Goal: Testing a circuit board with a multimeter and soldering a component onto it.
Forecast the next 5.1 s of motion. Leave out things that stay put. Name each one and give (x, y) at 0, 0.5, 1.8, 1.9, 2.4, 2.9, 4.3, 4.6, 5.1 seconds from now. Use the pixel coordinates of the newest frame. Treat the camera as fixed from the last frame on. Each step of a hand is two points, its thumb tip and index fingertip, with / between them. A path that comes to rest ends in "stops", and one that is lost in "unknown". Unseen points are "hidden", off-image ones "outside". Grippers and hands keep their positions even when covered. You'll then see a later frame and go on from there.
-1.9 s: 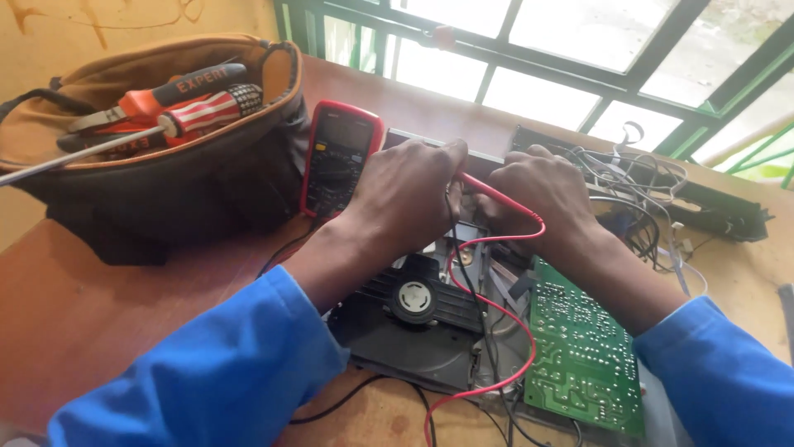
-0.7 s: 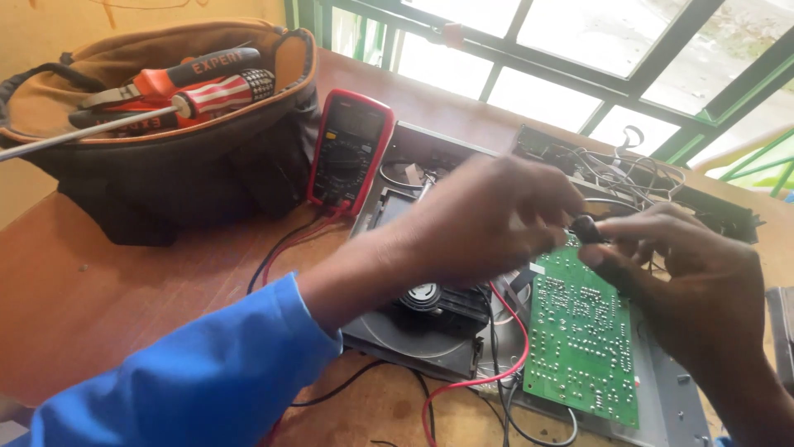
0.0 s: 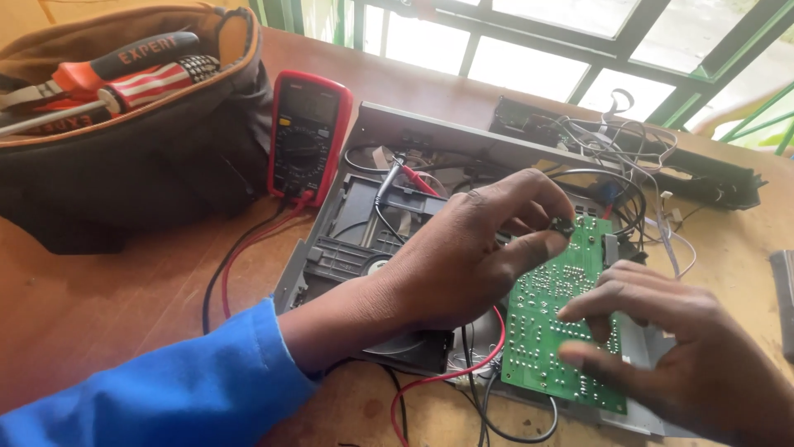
green and brown circuit board: (564, 317) (570, 302) (690, 238) (694, 238) (655, 278) (629, 290) (618, 302) (613, 295) (610, 298)
small black capacitor: (561, 227) (545, 237) (566, 238) (565, 240) (569, 250) (573, 272) (593, 307) (594, 305) (600, 310)
left hand: (562, 242)/(564, 230) (545, 251)/(546, 239) (559, 251)/(577, 230) (560, 254)/(571, 230) (559, 266)/(571, 238) (559, 289)/(574, 270) (570, 322)/(580, 306) (574, 321)/(582, 306) (585, 329)/(581, 316)
right hand: (560, 365)/(558, 325) (543, 404)/(541, 334) (783, 274)/(748, 264) outside/(793, 223) (702, 331)/(693, 273) (675, 348)/(626, 286) (642, 375)/(601, 304) (634, 381)/(592, 303) (617, 386)/(585, 299)

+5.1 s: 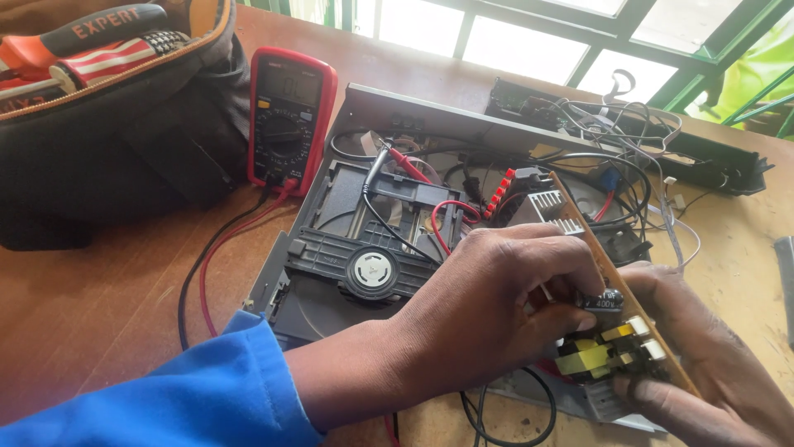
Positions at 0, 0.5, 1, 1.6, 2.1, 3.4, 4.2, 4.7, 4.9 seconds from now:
green and brown circuit board: (610, 288) (609, 293) (610, 304) (611, 277) (614, 267) (598, 270) (603, 263) stops
small black capacitor: (602, 302) (598, 305) (594, 296) (589, 285) (595, 288) (599, 284) hidden hidden hidden
left hand: (584, 322)/(581, 309) (581, 323)/(581, 312) (566, 319)/(599, 317) (574, 305)/(574, 285) (565, 300)/(589, 291) (563, 303)/(586, 284) (566, 319)/(587, 292) (568, 318)/(596, 293) (598, 332)/(614, 293)
right hand: (617, 381)/(584, 289) (614, 380)/(590, 284) (610, 383)/(596, 281) (635, 364)/(604, 285) (654, 360)/(627, 283) (615, 359)/(594, 279) (615, 351)/(592, 270) (615, 353)/(591, 272) (613, 354)/(589, 276)

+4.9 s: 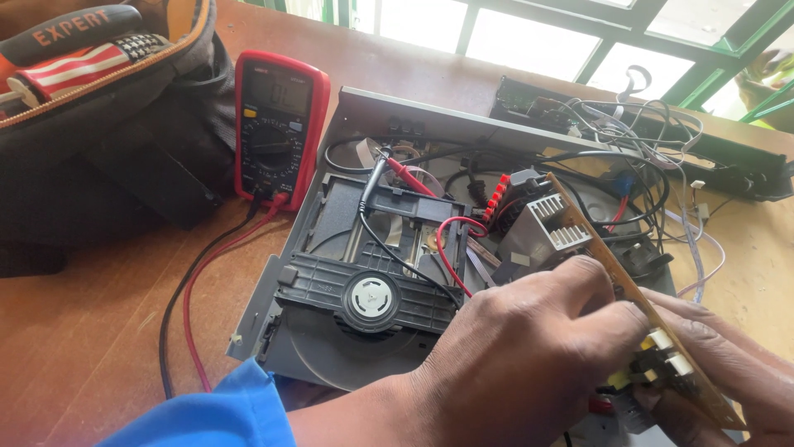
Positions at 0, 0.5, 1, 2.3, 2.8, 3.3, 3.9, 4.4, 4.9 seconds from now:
green and brown circuit board: (629, 298) (631, 297) (631, 297) hidden (599, 288) (587, 289) (600, 300) stops
small black capacitor: hidden hidden hidden (602, 301) (565, 299) (535, 297) (598, 340) (606, 348) (716, 333)
left hand: (621, 371)/(639, 329) (616, 347)/(606, 360) (621, 369)/(608, 348) (563, 320)/(605, 294) (517, 339)/(522, 317) (527, 316)/(553, 309) (614, 360)/(601, 341) (649, 364)/(618, 362) (640, 331)/(685, 355)
right hand: (635, 389)/(607, 301) (636, 386)/(604, 286) (648, 397)/(596, 289) unknown

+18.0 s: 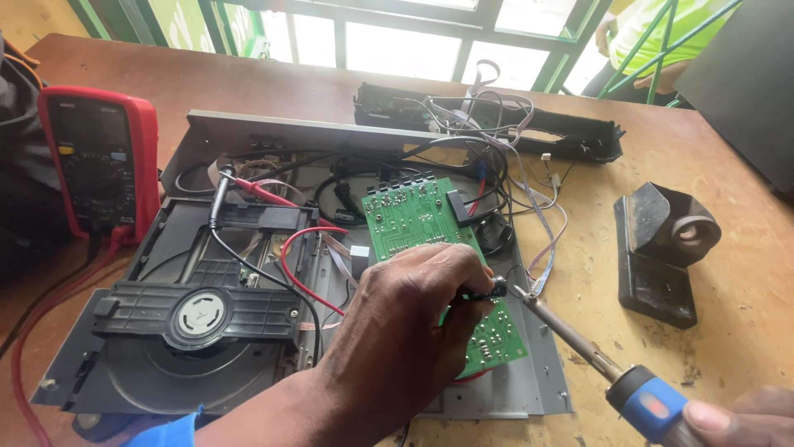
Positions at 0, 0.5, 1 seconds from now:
small black capacitor: (484, 291) (495, 283) (376, 259)
blue-handled soldering iron: hidden (621, 378) (624, 297)
left hand: (480, 303)/(478, 298) (484, 294)/(483, 293) (375, 272)/(368, 259)

